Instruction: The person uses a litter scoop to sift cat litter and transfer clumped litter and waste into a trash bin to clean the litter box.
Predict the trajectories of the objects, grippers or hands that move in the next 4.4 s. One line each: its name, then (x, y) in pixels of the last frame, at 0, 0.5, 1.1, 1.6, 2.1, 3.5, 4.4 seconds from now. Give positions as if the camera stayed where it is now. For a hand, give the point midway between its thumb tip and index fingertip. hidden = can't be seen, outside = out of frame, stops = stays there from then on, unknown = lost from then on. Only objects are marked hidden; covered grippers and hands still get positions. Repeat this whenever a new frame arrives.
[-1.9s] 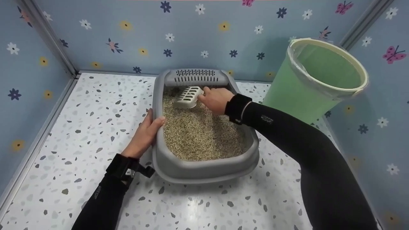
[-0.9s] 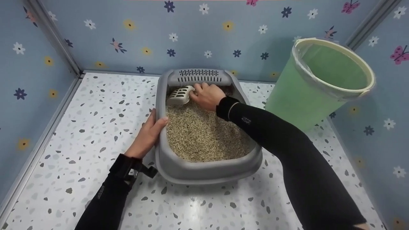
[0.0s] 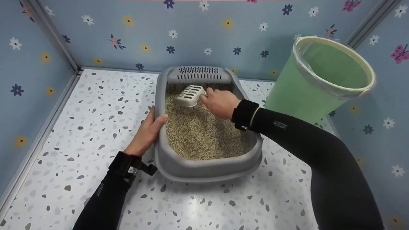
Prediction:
white slotted litter scoop: (192, 95) (184, 93) (209, 96) (188, 93) (193, 92) (203, 92) (184, 110)
right hand: (204, 97) (195, 95) (223, 94) (201, 92) (205, 90) (216, 92) (194, 99)

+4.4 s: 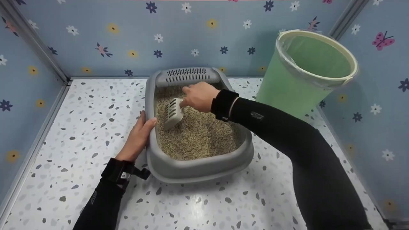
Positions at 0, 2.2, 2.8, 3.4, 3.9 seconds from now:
white slotted litter scoop: (174, 112) (224, 117) (214, 109) (206, 102) (205, 99)
right hand: (183, 101) (233, 102) unknown

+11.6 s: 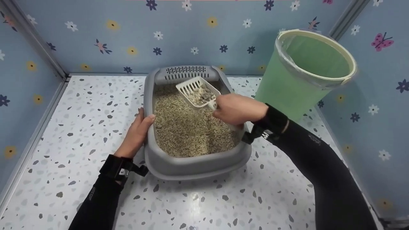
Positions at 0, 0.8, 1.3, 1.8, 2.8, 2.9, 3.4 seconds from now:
white slotted litter scoop: (199, 95) (201, 96) (207, 100) (200, 91) (222, 76) (227, 74) (270, 45)
bunch of gray litter clumps: (202, 95) (204, 97) (209, 100) (202, 92) (224, 76) (228, 72) (270, 46)
right hand: (211, 111) (213, 112) (221, 111) (219, 108) (242, 92) (246, 90) (284, 65)

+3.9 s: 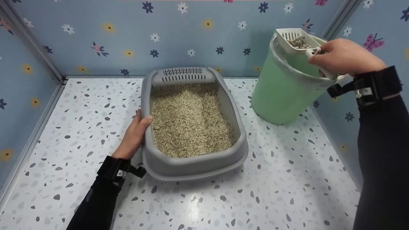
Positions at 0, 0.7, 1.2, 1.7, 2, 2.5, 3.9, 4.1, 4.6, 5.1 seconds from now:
white slotted litter scoop: (299, 43) (304, 48) (301, 50) (294, 40) (247, 60) (191, 102) (180, 93) (186, 92) (201, 91) (203, 96)
bunch of gray litter clumps: (300, 43) (307, 47) hidden hidden hidden hidden hidden hidden hidden hidden
right hand: (310, 62) (313, 65) (319, 62) (311, 57) (265, 72) (209, 105) (189, 95) (192, 95) (200, 98) (203, 110)

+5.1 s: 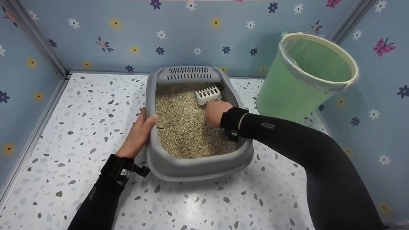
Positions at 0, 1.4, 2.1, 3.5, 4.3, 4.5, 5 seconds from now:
white slotted litter scoop: (208, 96) (209, 90) (210, 92) (222, 103) (227, 110) (227, 112) (228, 115)
right hand: (208, 110) (221, 90) (221, 94) (217, 83) (223, 86) (224, 89) (227, 94)

